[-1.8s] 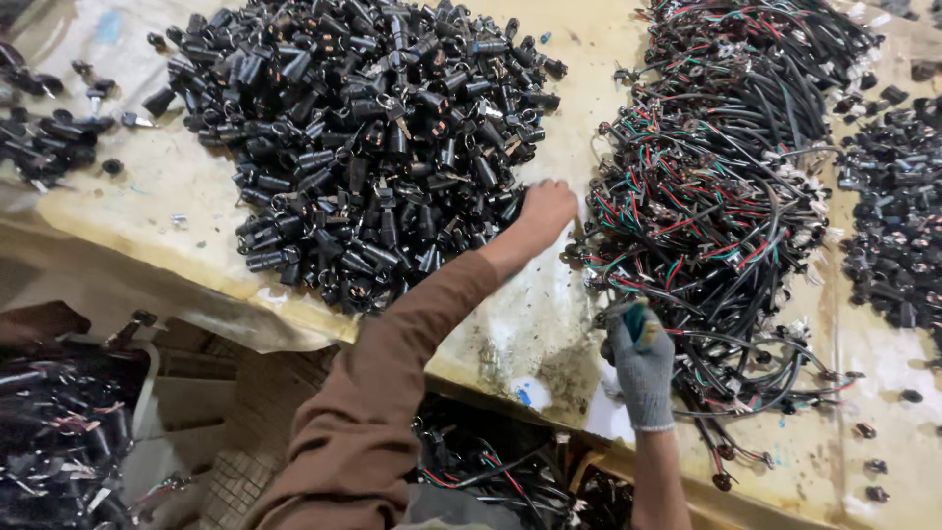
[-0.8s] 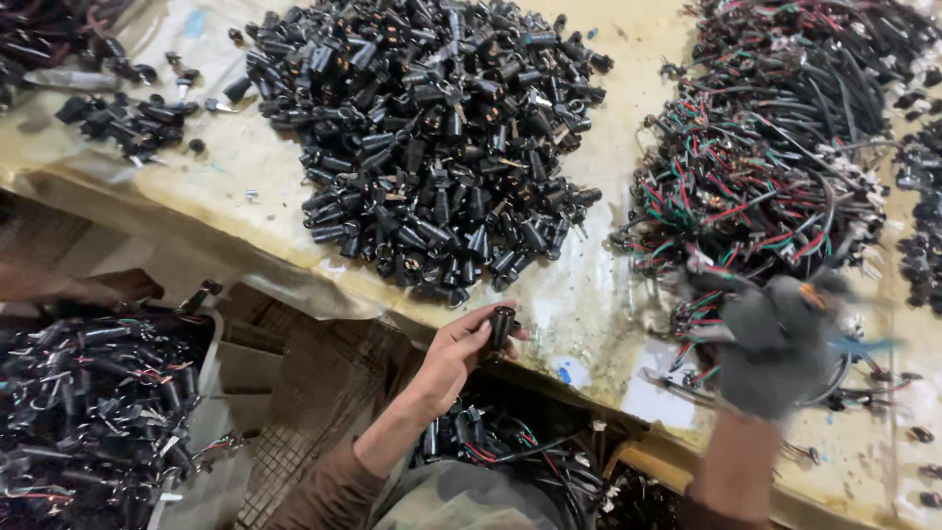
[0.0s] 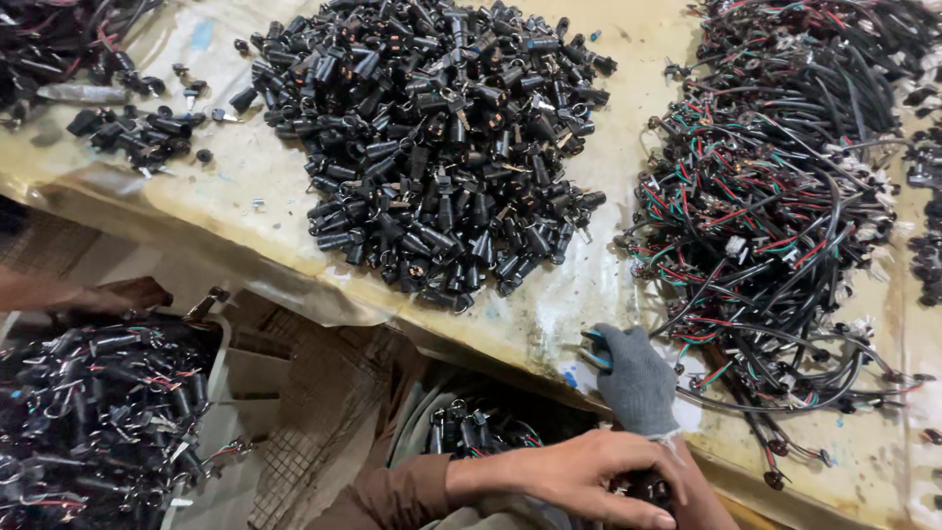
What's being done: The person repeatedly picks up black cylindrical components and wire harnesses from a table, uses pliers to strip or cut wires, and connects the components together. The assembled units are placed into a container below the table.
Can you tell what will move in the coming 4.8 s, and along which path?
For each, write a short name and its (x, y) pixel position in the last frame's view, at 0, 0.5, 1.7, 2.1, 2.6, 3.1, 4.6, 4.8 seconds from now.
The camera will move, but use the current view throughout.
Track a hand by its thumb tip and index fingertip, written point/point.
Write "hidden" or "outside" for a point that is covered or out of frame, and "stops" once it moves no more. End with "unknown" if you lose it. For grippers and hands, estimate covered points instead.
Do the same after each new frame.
blue-handled pliers: (596, 350) (605, 348) (621, 325) (583, 443) (674, 480) (720, 372) (652, 430) (592, 420)
black lock cylinder: (645, 486) (550, 421) (543, 402) (538, 440) (559, 485) (508, 472) hidden hidden
black wire harness: (692, 306) (692, 298) hidden hidden (555, 387) (568, 441) hidden hidden
black lock cylinder: hidden hidden hidden hidden hidden hidden (553, 396) (540, 428)
left hand: (642, 515)/(651, 497) (568, 431)/(580, 423) (563, 428)/(575, 398) (558, 470)/(566, 438) (565, 497)/(566, 470) (522, 496)/(537, 483) (566, 420)/(576, 400) (548, 447)/(549, 425)
right hand: (607, 373)/(603, 330) (615, 360)/(609, 331) (609, 333)/(629, 331) (558, 447)/(567, 423) (693, 459)/(649, 460) (675, 351)/(681, 371) (588, 406)/(608, 391) (553, 420)/(566, 404)

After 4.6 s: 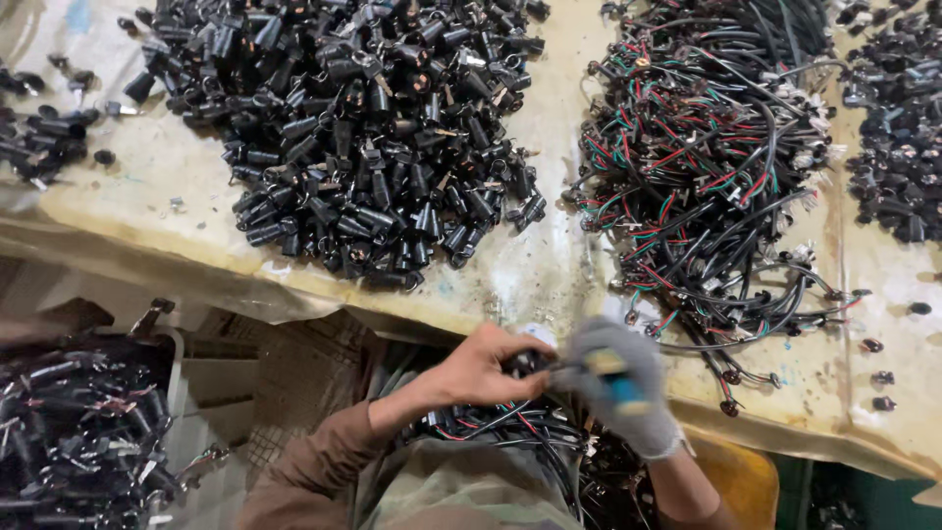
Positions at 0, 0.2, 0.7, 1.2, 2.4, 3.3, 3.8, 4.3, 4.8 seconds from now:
blue-handled pliers: (617, 383) (559, 383) (650, 393) (695, 300) (561, 309) (613, 389) (579, 389) (577, 387) (574, 415)
black lock cylinder: (521, 364) (512, 397) (538, 446) (460, 438) hidden hidden hidden hidden hidden
black wire harness: hidden (503, 311) (547, 345) (536, 450) hidden hidden hidden hidden hidden
black lock cylinder: (528, 211) (528, 211) (528, 211) (528, 211) (511, 321) (492, 375) (504, 364) (504, 375) (525, 422)
black wire harness: hidden hidden hidden hidden (605, 249) (592, 301) (582, 298) (575, 307) (544, 317)
left hand: (536, 385)/(543, 364) (522, 414)/(520, 393) (554, 466)/(548, 440) (479, 461)/(505, 446) (504, 309)/(527, 317) (494, 387)/(521, 361) (506, 362)/(521, 367) (503, 359)/(513, 364) (533, 439)/(536, 415)
right hand: (554, 370)/(571, 352) (521, 390)/(532, 372) (661, 412)/(621, 425) (658, 284)/(668, 287) (566, 315)/(570, 295) (566, 358)/(581, 352) (542, 369)/(556, 362) (544, 371)/(555, 369) (535, 423)/(541, 398)

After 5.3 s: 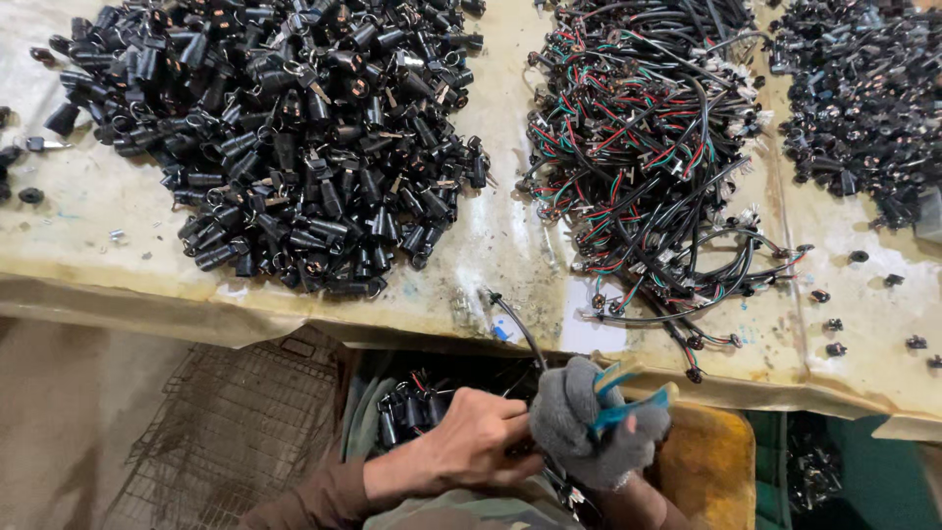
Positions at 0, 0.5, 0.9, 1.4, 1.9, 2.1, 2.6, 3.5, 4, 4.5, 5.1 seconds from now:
blue-handled pliers: (626, 400) (623, 299) (682, 163) (519, 299) (673, 300) (542, 385) (626, 384) (588, 254) (518, 302) (582, 328) (576, 387)
black lock cylinder: (518, 446) (436, 443) hidden hidden hidden hidden hidden hidden hidden hidden hidden
black wire harness: (527, 336) (527, 432) hidden hidden hidden hidden hidden hidden hidden hidden hidden
black lock cylinder: hidden hidden hidden (485, 197) (481, 341) (487, 393) (500, 423) hidden hidden hidden hidden
black wire harness: hidden hidden hidden hidden (598, 218) (473, 286) (492, 335) hidden hidden hidden hidden
black lock cylinder: hidden hidden hidden hidden hidden hidden hidden hidden (441, 255) (470, 359) (488, 393)
left hand: (532, 457)/(532, 430) (468, 467)/(483, 447) (476, 367)/(474, 343) (490, 211)/(478, 192) (504, 358)/(513, 337) (510, 417)/(516, 389) (515, 425)/(507, 410) (454, 380)/(455, 369) (454, 271)/(435, 239) (504, 386)/(495, 353) (510, 407)/(508, 380)
right hand: (643, 425)/(601, 424) (581, 283)/(593, 289) (638, 177)/(643, 174) (515, 317)/(521, 282) (581, 305)/(584, 290) (526, 406)/(522, 377) (598, 395)/(575, 401) (558, 250)/(565, 244) (515, 313)/(520, 288) (527, 327)/(535, 321) (517, 393)/(534, 387)

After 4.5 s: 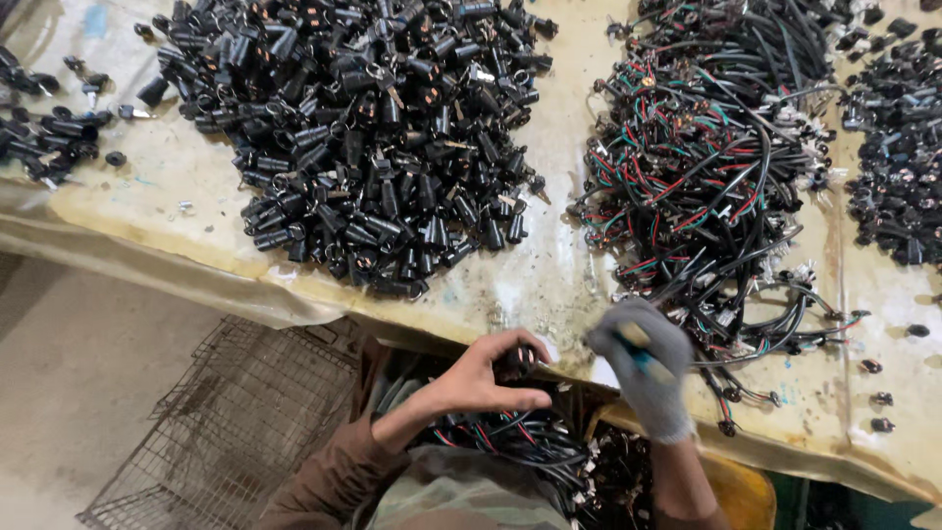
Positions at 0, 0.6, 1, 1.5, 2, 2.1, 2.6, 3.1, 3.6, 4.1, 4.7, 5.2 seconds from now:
blue-handled pliers: (637, 350) (632, 408) (645, 443) (637, 256) (553, 320) (561, 320) (629, 408) (568, 406) (579, 395) (685, 425) (700, 409) (698, 353)
black lock cylinder: (515, 362) (530, 398) (532, 440) (485, 420) hidden hidden hidden hidden hidden hidden hidden hidden
black wire harness: hidden (574, 328) (580, 345) (541, 428) hidden hidden hidden hidden hidden hidden hidden hidden
black lock cylinder: hidden hidden hidden hidden (506, 236) (513, 223) (509, 404) (517, 418) (521, 401) (543, 461) (495, 458) hidden
black wire harness: hidden hidden hidden hidden (619, 260) (630, 255) (590, 302) (514, 326) (520, 326) (560, 349) (564, 396) hidden
left hand: (546, 395)/(541, 361) (550, 416)/(551, 389) (562, 453)/(563, 427) (470, 457)/(503, 435) (503, 242)/(512, 221) (518, 244)/(521, 219) (530, 425)/(531, 405) (533, 436)/(526, 409) (540, 430)/(531, 404) (563, 481)/(565, 437) (512, 476)/(530, 454) (502, 308)/(537, 292)
right hand: (580, 340)/(589, 335) (570, 403)/(587, 400) (616, 440)/(593, 446) (647, 258)/(647, 241) (558, 328)/(558, 307) (559, 332)/(560, 302) (556, 381)/(564, 369) (530, 415)/(543, 401) (541, 392)/(552, 384) (678, 454)/(641, 466) (640, 388)/(643, 396) (641, 323)/(639, 318)

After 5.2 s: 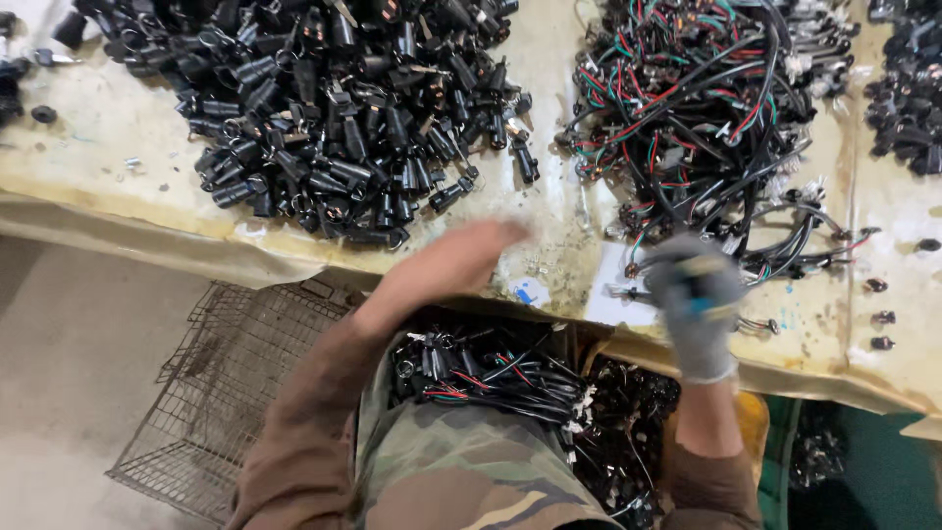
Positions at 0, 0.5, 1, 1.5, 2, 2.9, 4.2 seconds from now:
blue-handled pliers: (701, 294) (548, 265) (575, 362) (668, 365) (661, 364) (567, 244) (562, 315)
black lock cylinder: (525, 162) (528, 216) (515, 359) (543, 379) (543, 385) hidden hidden
black wire harness: hidden (622, 227) (589, 252) (547, 283) (545, 290) hidden hidden
black lock cylinder: hidden hidden hidden hidden hidden (452, 171) (515, 323)
left hand: (489, 254)/(526, 234) (541, 240)/(518, 203) (535, 386)/(531, 362) (545, 401)/(551, 374) (551, 410)/(551, 382) (463, 205)/(457, 174) (527, 350)/(525, 324)
right hand: (639, 264)/(637, 258) (556, 271)/(553, 244) (562, 364)/(558, 344) (650, 389)/(617, 381) (628, 372)/(600, 382) (548, 254)/(565, 242) (529, 314)/(546, 304)

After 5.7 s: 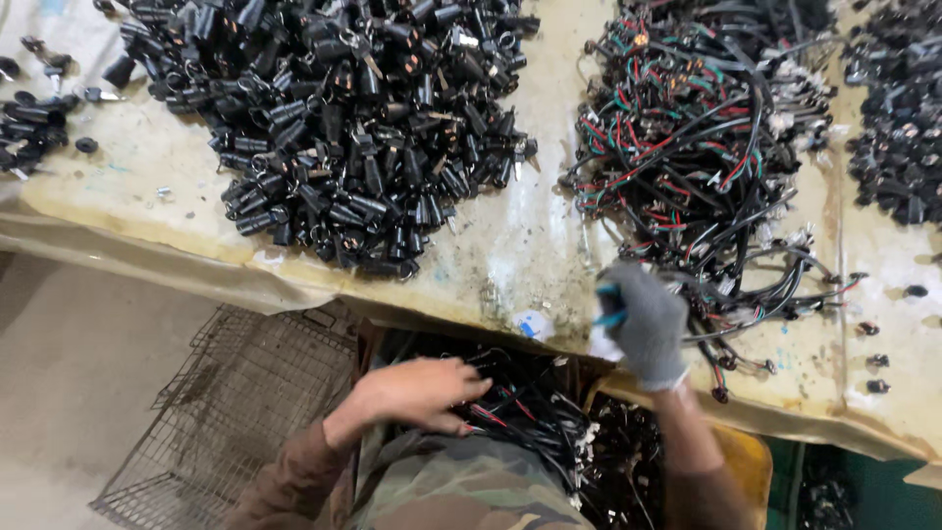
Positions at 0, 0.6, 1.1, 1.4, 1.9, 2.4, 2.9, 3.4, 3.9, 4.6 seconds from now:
blue-handled pliers: (609, 305) (554, 300) (617, 351) (571, 380) (669, 385) (668, 309) (815, 262) (566, 284) (602, 301) (668, 375)
black lock cylinder: hidden (505, 196) (515, 364) (521, 387) (542, 429) (440, 411) hidden hidden hidden hidden
black wire harness: hidden (641, 285) (635, 286) (560, 289) (586, 320) (532, 423) hidden hidden hidden hidden
black lock cylinder: hidden hidden hidden hidden hidden hidden hidden (511, 216) (514, 318) (541, 400)
black wire harness: hidden hidden hidden hidden hidden hidden hidden hidden (632, 232) (545, 303)
left hand: (464, 422)/(491, 374) (510, 212)/(502, 192) (540, 378)/(544, 364) (533, 411)/(539, 390) (553, 447)/(552, 421) (467, 442)/(495, 433) (497, 215)/(489, 195) (510, 233)/(503, 202) (530, 349)/(532, 314) (549, 415)/(551, 389)
right hand: (594, 283)/(600, 280) (559, 321)/(564, 288) (562, 333)/(578, 325) (536, 394)/(539, 372) (670, 411)/(624, 417) (632, 313)/(641, 300) (761, 238)/(759, 245) (564, 295)/(567, 271) (558, 301)/(576, 292) (652, 396)/(619, 387)

